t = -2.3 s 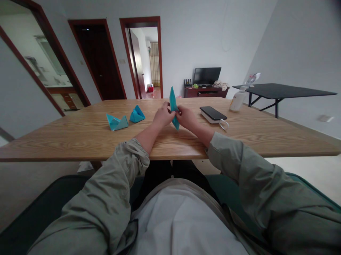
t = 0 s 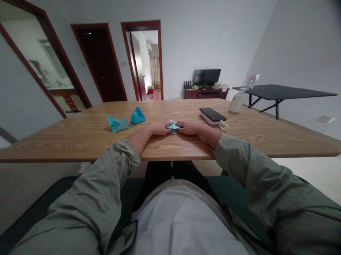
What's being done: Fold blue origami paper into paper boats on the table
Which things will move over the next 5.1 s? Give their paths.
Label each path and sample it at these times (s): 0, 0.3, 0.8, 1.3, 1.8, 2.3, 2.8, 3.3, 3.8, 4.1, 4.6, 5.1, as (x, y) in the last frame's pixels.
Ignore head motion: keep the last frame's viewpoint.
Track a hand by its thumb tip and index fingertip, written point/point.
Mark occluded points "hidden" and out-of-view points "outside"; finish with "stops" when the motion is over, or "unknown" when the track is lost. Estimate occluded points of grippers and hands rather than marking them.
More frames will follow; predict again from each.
light blue origami paper boat: (173, 127) (173, 127) (172, 128) (173, 129) (175, 128) (177, 116) (173, 113) (173, 123) (175, 123) stops
left hand: (173, 131)/(174, 122) (171, 126)/(171, 127) (167, 123)/(169, 119) (171, 129)/(170, 125) (173, 128)/(171, 124) (178, 120)/(177, 117) (175, 112)/(163, 101) (169, 129)/(171, 125) (170, 127)/(169, 128) (171, 123)/(170, 124) (177, 128)/(175, 126) (174, 124)/(174, 123)
right hand: (177, 130)/(174, 125) (177, 128)/(177, 130) (178, 125)/(178, 126) (179, 127)/(177, 127) (181, 119)/(181, 120) (183, 107)/(181, 108) (170, 122)/(168, 108) (177, 129)/(170, 128) (181, 127)/(180, 127) (178, 123)/(179, 124) (176, 127)/(173, 125) (178, 129)/(175, 126)

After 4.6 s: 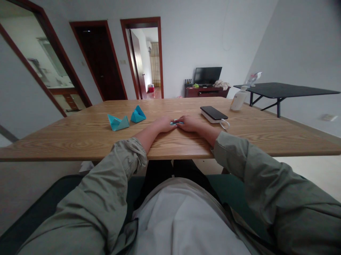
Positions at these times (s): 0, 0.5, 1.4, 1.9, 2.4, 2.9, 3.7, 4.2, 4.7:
light blue origami paper boat: (175, 123) (177, 123) (181, 109) (177, 110) (178, 111) (175, 110) (175, 117) stops
left hand: (178, 127)/(176, 125) (175, 123)/(174, 122) (180, 112)/(178, 112) (174, 109)/(172, 106) (176, 111)/(176, 110) (179, 112)/(175, 107) (173, 116)/(176, 110) (172, 117)/(177, 110) (174, 115)/(173, 106)
right hand: (177, 125)/(174, 124) (178, 128)/(175, 125) (177, 108)/(177, 114) (180, 109)/(179, 115) (175, 112)/(173, 113) (174, 116)/(173, 108) (178, 117)/(174, 110) (178, 114)/(174, 109) unknown

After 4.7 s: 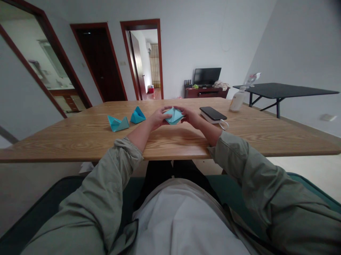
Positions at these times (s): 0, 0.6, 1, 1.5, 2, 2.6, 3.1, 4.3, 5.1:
light blue origami paper boat: (174, 116) (174, 116) (173, 117) (172, 128) (173, 128) (172, 127) (173, 128) (174, 114) (171, 117)
left hand: (173, 116)/(172, 107) (174, 113)/(173, 115) (173, 116)/(172, 112) (166, 129)/(170, 126) (169, 129)/(169, 129) (168, 125)/(169, 120) (171, 127)/(171, 124) (174, 114)/(174, 110) (169, 117)/(170, 112)

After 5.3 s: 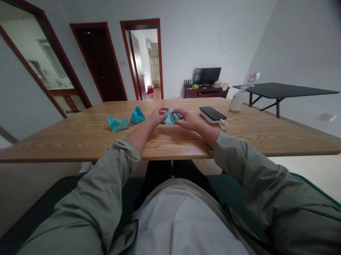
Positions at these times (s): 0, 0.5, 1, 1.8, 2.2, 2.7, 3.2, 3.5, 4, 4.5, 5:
light blue origami paper boat: (170, 117) (170, 119) (174, 122) (176, 127) (176, 123) (176, 123) (176, 125) (175, 124) (176, 121) (172, 111) (174, 114)
left hand: (169, 115)/(169, 110) (169, 116)/(169, 111) (174, 126)/(176, 120) (173, 130)/(173, 132) (174, 127)/(174, 126) (171, 125)/(174, 123) (174, 126)/(172, 129) (173, 122)/(175, 120) (171, 122)/(172, 120) (171, 106)/(167, 101) (175, 111)/(173, 108)
right hand: (176, 122)/(170, 113) (174, 126)/(167, 116) (176, 125)/(172, 122) (177, 130)/(174, 130) (176, 127)/(176, 125) (177, 126)/(176, 125) (177, 127)/(176, 127) (176, 120)/(174, 119) (177, 124)/(174, 122) (174, 118)/(172, 105) (174, 113)/(174, 114)

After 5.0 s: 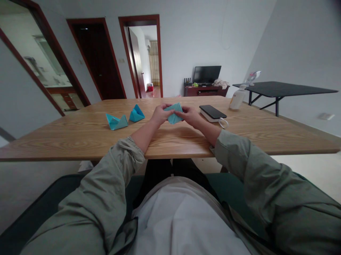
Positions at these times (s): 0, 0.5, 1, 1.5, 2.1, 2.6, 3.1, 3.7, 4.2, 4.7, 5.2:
light blue origami paper boat: (174, 113) (177, 119) (177, 121) (174, 123) (175, 123) (173, 121) (175, 122) (175, 125) (175, 127) stops
left hand: (175, 110)/(173, 106) (176, 115)/(175, 112) (174, 117)/(174, 117) (171, 118)/(171, 118) (170, 118)/(172, 116) (165, 118)/(166, 119) (166, 122)/(170, 122) (171, 124)/(173, 125) (169, 124)/(171, 125) (159, 107)/(161, 105) (144, 115)/(141, 109)
right hand: (174, 112)/(175, 113) (178, 116)/(177, 116) (176, 117)/(177, 118) (182, 117)/(181, 118) (180, 120)/(179, 120) (182, 121)/(182, 120) (182, 122)/(181, 121) (184, 125)/(181, 124) (182, 126)/(180, 125) stops

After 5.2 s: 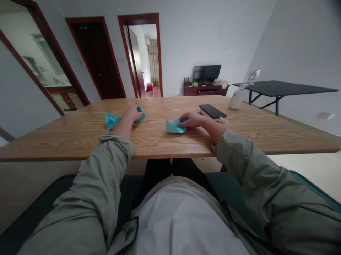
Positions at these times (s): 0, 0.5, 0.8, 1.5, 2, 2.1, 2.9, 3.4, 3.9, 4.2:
light blue origami paper boat: (175, 127) (175, 126) (175, 126) (173, 125) (173, 125) (173, 126) (177, 123) (179, 121) stops
darker blue paper boat: (139, 115) (142, 116) (148, 116) (159, 117) (161, 118) stops
light blue origami paper boat: (113, 122) (113, 122) (113, 122) (113, 122) (121, 121) (122, 121) (149, 121) stops
left hand: (143, 114)/(140, 108) (143, 114)/(142, 114) (148, 116)/(150, 112) (160, 115)/(160, 112) (128, 108)/(125, 109) (128, 108)/(126, 109) (152, 115)/(157, 112) (147, 98)/(150, 96) unknown
right hand: (179, 126)/(179, 124) (179, 125)/(180, 124) (179, 124)/(180, 124) (176, 123)/(175, 121) (177, 123)/(176, 121) (177, 123)/(176, 121) (177, 122)/(176, 107) (184, 109)/(190, 95) (189, 122)/(188, 121) (189, 121)/(187, 120)

